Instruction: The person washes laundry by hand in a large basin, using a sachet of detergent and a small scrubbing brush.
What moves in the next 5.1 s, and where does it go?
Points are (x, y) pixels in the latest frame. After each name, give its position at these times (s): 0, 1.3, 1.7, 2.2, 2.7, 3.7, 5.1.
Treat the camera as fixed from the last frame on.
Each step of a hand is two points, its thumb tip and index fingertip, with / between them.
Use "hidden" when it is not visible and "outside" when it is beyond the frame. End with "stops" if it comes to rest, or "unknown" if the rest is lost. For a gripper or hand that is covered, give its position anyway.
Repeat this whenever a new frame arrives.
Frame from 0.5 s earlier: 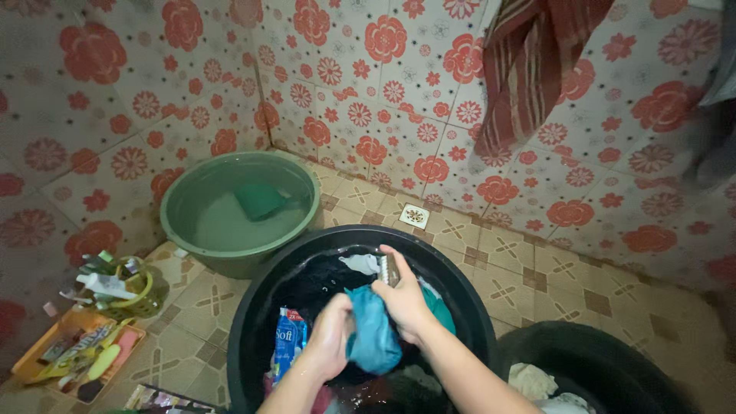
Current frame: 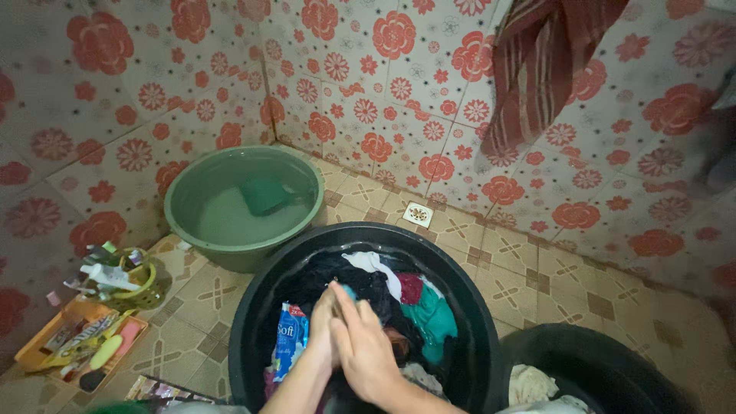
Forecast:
blue cloth: (348, 294) (355, 310) (375, 326) (373, 315) (368, 330) (358, 297) (408, 312)
left hand: (338, 284)/(362, 292) (344, 287)/(356, 286) (357, 294)/(369, 298) (362, 287)/(376, 291) (353, 284)/(368, 297) (337, 272)/(365, 283) (434, 337)/(412, 295)
right hand: (347, 314)/(348, 282) (351, 295)/(352, 297) (361, 290)/(361, 297) (380, 266)/(382, 260) (363, 280)/(368, 290) (371, 276)/(371, 260) (393, 304)/(396, 295)

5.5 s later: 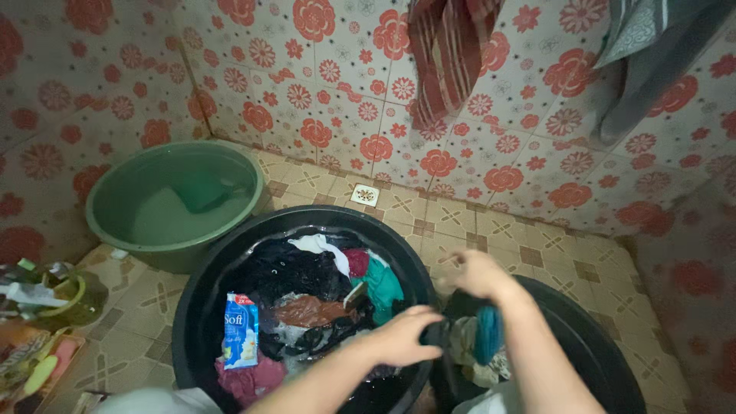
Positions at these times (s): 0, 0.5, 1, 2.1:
small scrubbing brush: (354, 296) (354, 296) (345, 290) (401, 250)
black garment: (293, 274) (293, 274) (293, 274) (348, 282)
left hand: (435, 356)/(438, 317) (300, 360)/(293, 355) (289, 363)/(281, 344) (275, 341)/(262, 327)
right hand: (441, 286)/(450, 256) (334, 348)/(325, 329) (351, 298)/(352, 286) (390, 219)/(392, 232)

